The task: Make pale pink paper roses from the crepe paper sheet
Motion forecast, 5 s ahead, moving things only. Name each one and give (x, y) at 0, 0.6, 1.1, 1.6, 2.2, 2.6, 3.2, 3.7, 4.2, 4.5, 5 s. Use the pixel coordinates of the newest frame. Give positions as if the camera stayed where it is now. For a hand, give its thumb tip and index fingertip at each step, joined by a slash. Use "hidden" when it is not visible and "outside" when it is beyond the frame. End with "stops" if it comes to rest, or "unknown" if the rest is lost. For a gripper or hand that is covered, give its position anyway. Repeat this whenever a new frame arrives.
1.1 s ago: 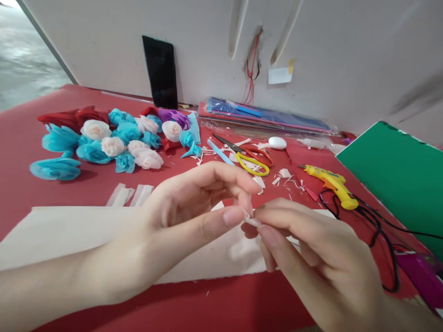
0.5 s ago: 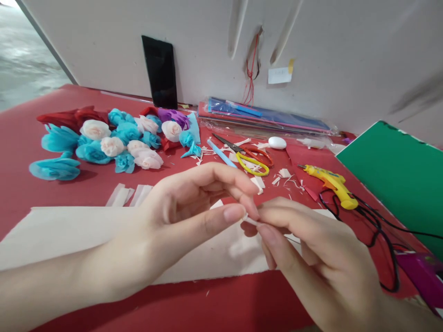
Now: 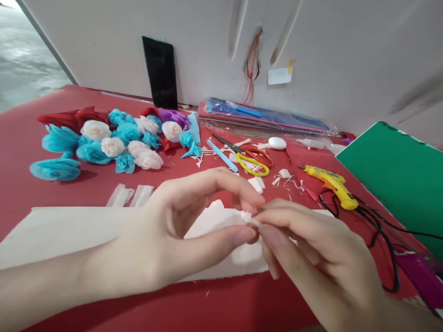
pale pink paper rosebud on wire stem: (251, 219) (251, 223) (257, 215) (261, 207) (239, 191) (239, 192) (239, 192) (238, 192) (238, 192) (243, 188) (248, 211)
pale pink crepe paper petal: hidden hidden hidden hidden (218, 204) (220, 206) (220, 206) (218, 201) (219, 197) (218, 186) (235, 187)
left hand: (258, 227)/(271, 211) (249, 226)/(260, 221) (247, 218)/(259, 193) (234, 181)/(242, 179) (216, 202)/(222, 207) (220, 199)/(221, 208) (221, 202)/(220, 207) (219, 193)/(215, 200) (219, 188)/(215, 194) (222, 176)/(216, 180) (240, 184)/(233, 183)
right hand: (261, 229)/(251, 245) (266, 238)/(247, 240) (266, 227)/(256, 245) (266, 213)/(250, 223) (241, 195)/(240, 208) (241, 197)/(241, 208) (240, 196)/(241, 208) (240, 196)/(241, 209) (240, 196)/(241, 209) (243, 194)/(241, 207) (244, 215)/(238, 240)

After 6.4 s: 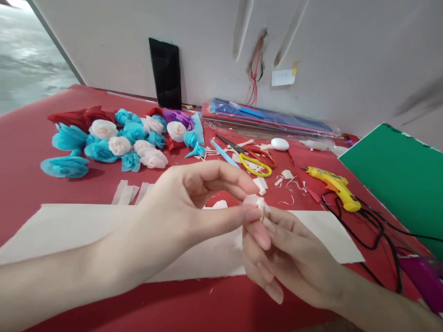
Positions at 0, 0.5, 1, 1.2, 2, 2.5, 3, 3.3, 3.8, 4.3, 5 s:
pale pink paper rosebud on wire stem: (263, 209) (257, 209) (255, 209) (253, 205) (262, 197) (259, 199) (255, 201) (256, 202) (260, 198) (261, 200) (263, 208)
pale pink crepe paper petal: (255, 205) (250, 204) (249, 207) (247, 203) (255, 195) (257, 196) (257, 201) (259, 203) (260, 200) (263, 204) (264, 216)
left hand: (261, 208)/(257, 203) (255, 205)/(247, 199) (259, 207)/(254, 194) (255, 204)/(250, 190) (257, 195)/(260, 181) (262, 204)/(266, 194) (259, 203)/(260, 198) (260, 204)/(260, 197) (249, 181)/(256, 178) (259, 208)/(261, 220) (262, 202)/(262, 214)
right hand: (257, 215)/(266, 250) (256, 211)/(237, 248) (251, 220)/(246, 234) (253, 216)/(247, 224) (261, 210)/(256, 227) (258, 210)/(254, 229) (254, 213)/(250, 229) (254, 209)/(249, 206) (255, 206)/(252, 218) (253, 213)/(251, 226) (259, 229)/(262, 249)

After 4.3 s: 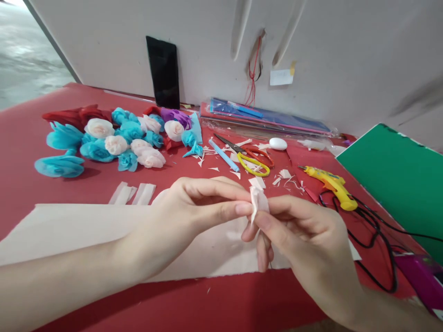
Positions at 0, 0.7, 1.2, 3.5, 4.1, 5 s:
pale pink paper rosebud on wire stem: (257, 198) (259, 206) (253, 205) (261, 220) (257, 207) (251, 202)
pale pink crepe paper petal: (259, 203) (260, 215) (255, 214) (261, 220) (259, 210) (252, 204)
left hand: (255, 207)/(257, 218) (257, 200)/(259, 213) (255, 214)/(255, 231) (247, 193)/(245, 213) (259, 205)/(246, 213) (240, 193)/(238, 212)
right hand: (249, 211)/(247, 225) (254, 227)/(257, 247) (235, 240)/(242, 235) (251, 233)/(256, 262) (267, 215)/(263, 228) (254, 212)/(256, 226)

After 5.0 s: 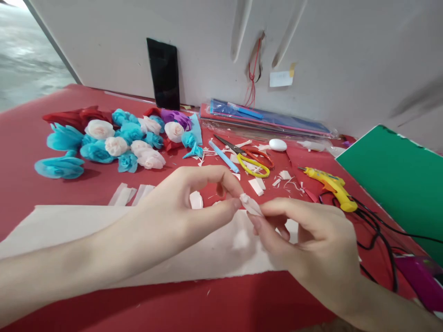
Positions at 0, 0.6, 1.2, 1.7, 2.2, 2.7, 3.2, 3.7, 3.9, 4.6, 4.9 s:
pale pink paper rosebud on wire stem: (251, 205) (252, 204) (252, 208) (252, 207) (254, 205) (256, 217) (254, 222) (255, 224) (254, 224) (255, 223) (258, 237)
pale pink crepe paper petal: (252, 207) (254, 205) (254, 209) (254, 209) (254, 203) (256, 216) (254, 221) (255, 223) (254, 223) (255, 223) (258, 237)
left hand: (240, 195)/(238, 215) (242, 194)/(238, 216) (238, 196)/(238, 214) (242, 196)/(241, 216) (253, 203)/(257, 219) (248, 203)/(254, 241) (252, 216)/(250, 243) (251, 218)/(247, 246) (251, 217)/(250, 246) (254, 219)/(252, 240) (253, 226)/(241, 249)
right hand: (254, 214)/(256, 228) (255, 216)/(257, 231) (258, 216)/(259, 230) (256, 215)/(256, 226) (244, 220)/(239, 228) (253, 236)/(248, 243) (253, 242)/(249, 250) (251, 244)/(249, 250) (253, 244)/(249, 251) (244, 231)/(240, 247) (265, 230)/(247, 239)

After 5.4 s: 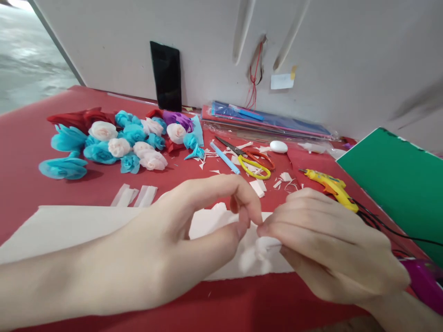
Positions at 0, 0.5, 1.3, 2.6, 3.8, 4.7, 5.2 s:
pale pink paper rosebud on wire stem: (268, 245) (265, 228) (262, 232) (249, 230) (250, 240) (252, 232) (251, 232)
pale pink crepe paper petal: (268, 245) (265, 228) (262, 232) (249, 230) (250, 240) (252, 232) hidden
left hand: (244, 225)/(255, 237) (255, 235)/(259, 227) (255, 235)/(265, 230) (244, 233)/(266, 221) (258, 235)/(278, 223) (266, 243)/(280, 210) (264, 232)/(276, 199)
right hand: (272, 239)/(255, 251) (256, 237)/(262, 250) (266, 236)/(264, 252) (261, 234)/(259, 248) (278, 238)/(261, 254) (250, 243)/(262, 276) (273, 237)/(257, 249)

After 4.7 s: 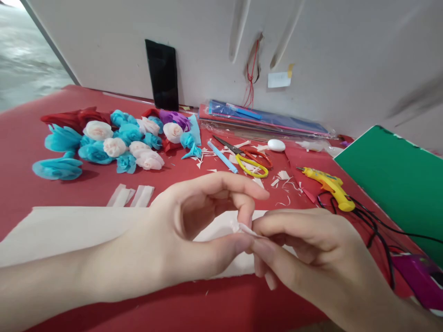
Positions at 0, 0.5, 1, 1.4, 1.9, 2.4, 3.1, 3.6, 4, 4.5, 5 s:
pale pink paper rosebud on wire stem: (246, 230) (245, 229) (243, 230) (242, 238) (242, 232) (251, 220) (255, 220) (251, 224) (254, 227) (248, 228) (248, 226)
left hand: (259, 240)/(271, 206) (257, 229)/(269, 196) (257, 234)/(268, 200) (249, 243)/(266, 205) (245, 237)/(259, 205) (240, 215)/(253, 173) (221, 198)/(228, 214) (218, 222)/(224, 227) unknown
right hand: (243, 240)/(255, 273) (266, 234)/(251, 246) (259, 234)/(245, 246) (255, 244)/(252, 263) (259, 244)/(245, 250) (250, 227)/(252, 274) (254, 232)/(244, 254) (243, 235)/(238, 252) (240, 231)/(243, 260) (240, 224)/(250, 252) (242, 227)/(250, 252)

